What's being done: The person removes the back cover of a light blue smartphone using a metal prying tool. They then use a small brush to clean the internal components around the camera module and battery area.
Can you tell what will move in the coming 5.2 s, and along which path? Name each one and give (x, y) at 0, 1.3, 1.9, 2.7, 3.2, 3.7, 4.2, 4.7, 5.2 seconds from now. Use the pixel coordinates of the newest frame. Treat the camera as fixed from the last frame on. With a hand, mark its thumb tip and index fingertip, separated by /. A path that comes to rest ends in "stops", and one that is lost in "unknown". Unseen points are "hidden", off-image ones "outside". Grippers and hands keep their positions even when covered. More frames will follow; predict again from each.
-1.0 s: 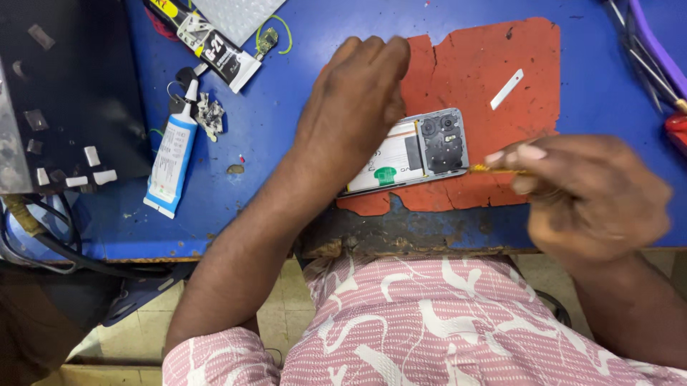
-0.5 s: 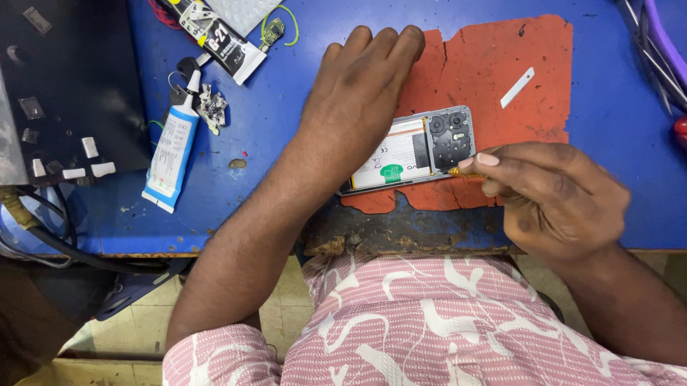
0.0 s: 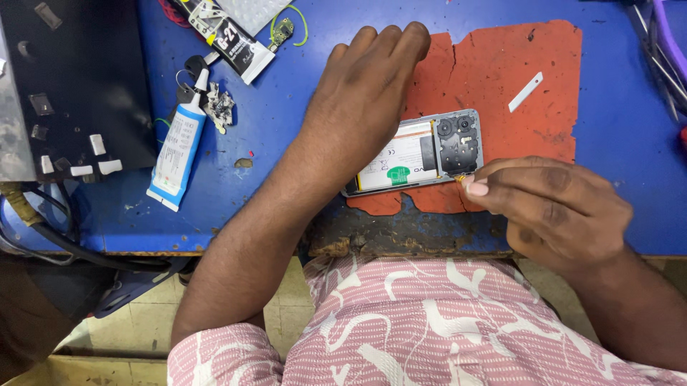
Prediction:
small gold precision screwdriver: (465, 179) (457, 169) (456, 169) (489, 168) (476, 172) (474, 171) (471, 170) (469, 169) (505, 162)
left hand: (398, 71)/(420, 49) (435, 170)/(440, 151) (435, 172)/(444, 151) (446, 166)/(446, 158) (449, 164)/(446, 150) (406, 70)/(405, 59) (423, 94)/(417, 77) (448, 174)/(461, 149) (463, 167)/(466, 150)
right hand: (505, 173)/(481, 179) (474, 181)/(456, 173) (481, 172)/(456, 170) (526, 161)/(514, 149) (489, 177)/(478, 175) (487, 172)/(467, 176) (503, 179)/(481, 169) (513, 165)/(482, 165) (508, 164)/(481, 168)

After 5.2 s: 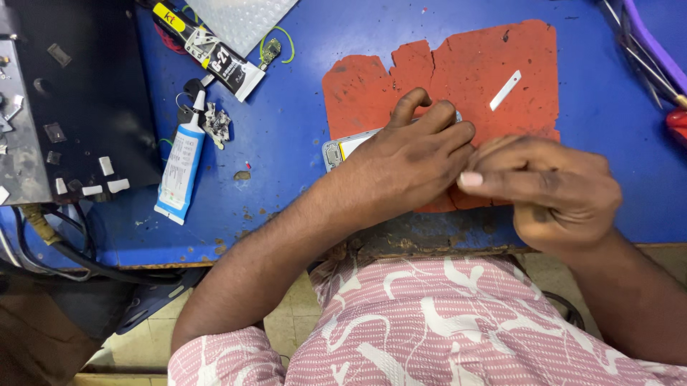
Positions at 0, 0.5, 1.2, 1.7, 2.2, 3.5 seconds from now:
small gold precision screwdriver: (492, 168) (529, 159) (508, 136) (446, 147) hidden hidden
left hand: (454, 174)/(455, 157) (465, 167)/(450, 160) (379, 86)/(381, 73) (386, 89)/(395, 80) (397, 96)/(398, 87) (418, 166)/(433, 138)
right hand: (496, 169)/(468, 174) (557, 145)/(584, 132) (530, 122)/(529, 112) (461, 135)/(451, 124) (456, 157)/(425, 154) (473, 140)/(434, 142)

